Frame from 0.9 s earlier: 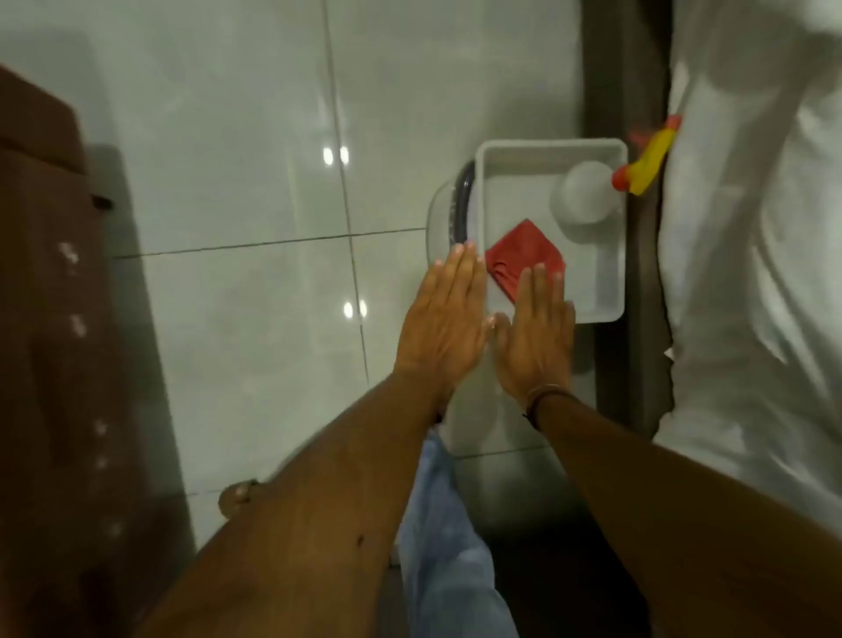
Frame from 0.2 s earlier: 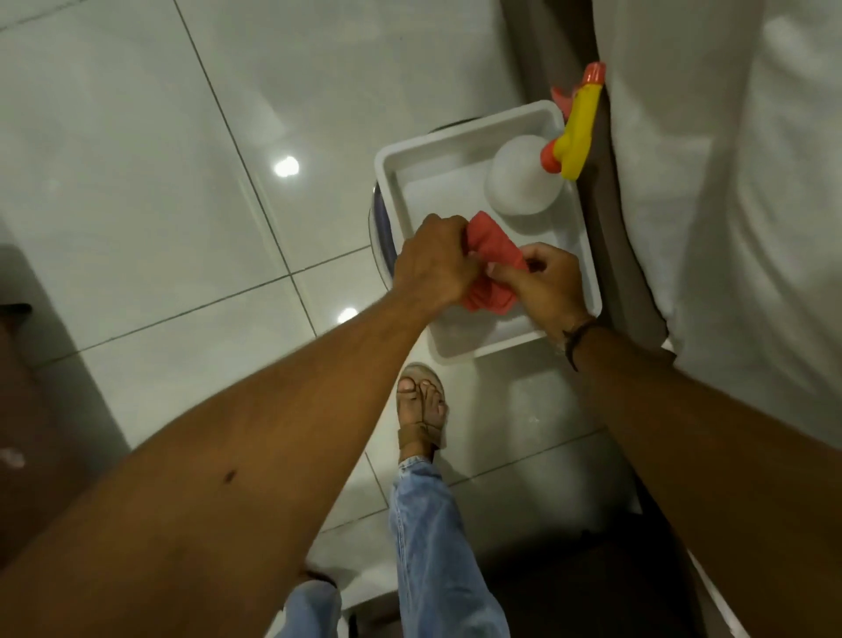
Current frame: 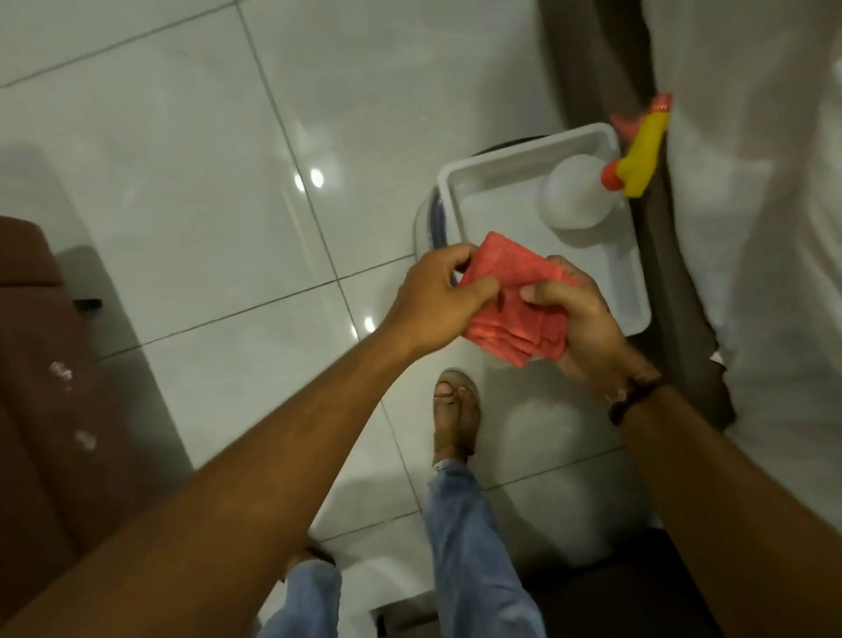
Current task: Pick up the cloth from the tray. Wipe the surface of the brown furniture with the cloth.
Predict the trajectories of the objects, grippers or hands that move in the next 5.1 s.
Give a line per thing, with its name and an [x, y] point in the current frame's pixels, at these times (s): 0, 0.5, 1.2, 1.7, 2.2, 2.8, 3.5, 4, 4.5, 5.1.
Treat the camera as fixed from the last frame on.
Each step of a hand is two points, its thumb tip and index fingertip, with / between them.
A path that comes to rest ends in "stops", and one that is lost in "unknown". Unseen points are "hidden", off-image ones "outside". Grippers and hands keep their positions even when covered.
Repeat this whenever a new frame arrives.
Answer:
red folded cloth: [516, 299] [111, 427] [49, 349] [50, 368] [63, 375] [38, 385] [106, 450] [111, 506] [105, 557] [161, 585]
left hand: [474, 289]/[479, 278] [55, 418]/[42, 368] outside outside outside outside [3, 498]/outside [38, 544]/[30, 489] [42, 606]/[32, 556] [53, 618]/[43, 570]
right hand: [508, 296]/[504, 284] [117, 407]/[124, 394] [37, 363]/[55, 326] [43, 377]/[63, 342] [42, 386]/[64, 354] [18, 384]/[37, 349] [94, 455]/[119, 424] [90, 515]/[114, 476] [81, 570]/[105, 523] [146, 588]/[168, 550]

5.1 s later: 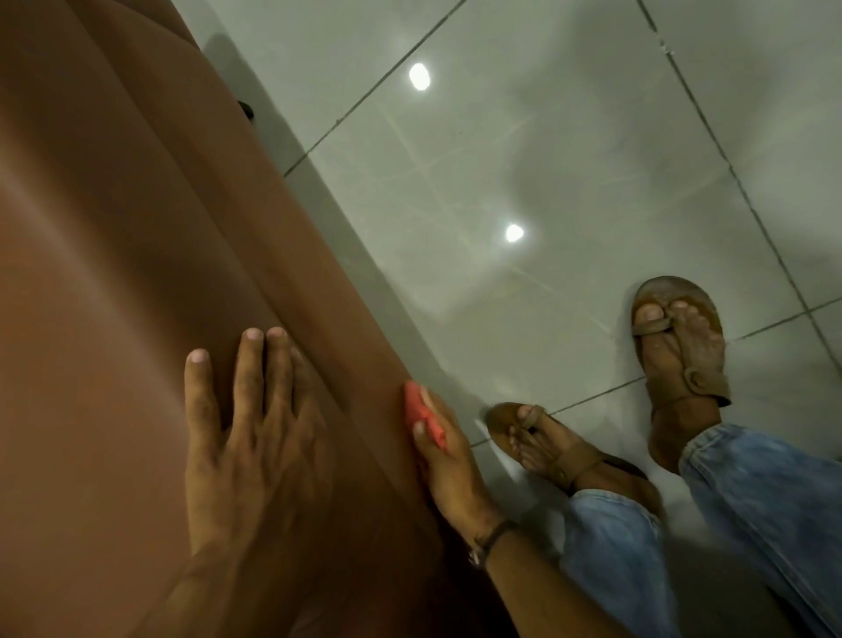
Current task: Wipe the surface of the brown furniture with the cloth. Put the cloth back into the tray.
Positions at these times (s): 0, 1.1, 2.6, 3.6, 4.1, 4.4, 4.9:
red folded cloth: [424, 417] [353, 357] [264, 216] [146, 44] [243, 168] outside hidden
left hand: [299, 433]/[267, 366] [317, 414]/[288, 327] [178, 224]/[159, 194] [162, 173]/[148, 153] [130, 81]/[130, 75] outside unknown
right hand: [406, 418]/[414, 384] [345, 363]/[354, 328] [235, 214]/[256, 184] [128, 47]/[142, 17] [237, 121]/[239, 134] outside unknown

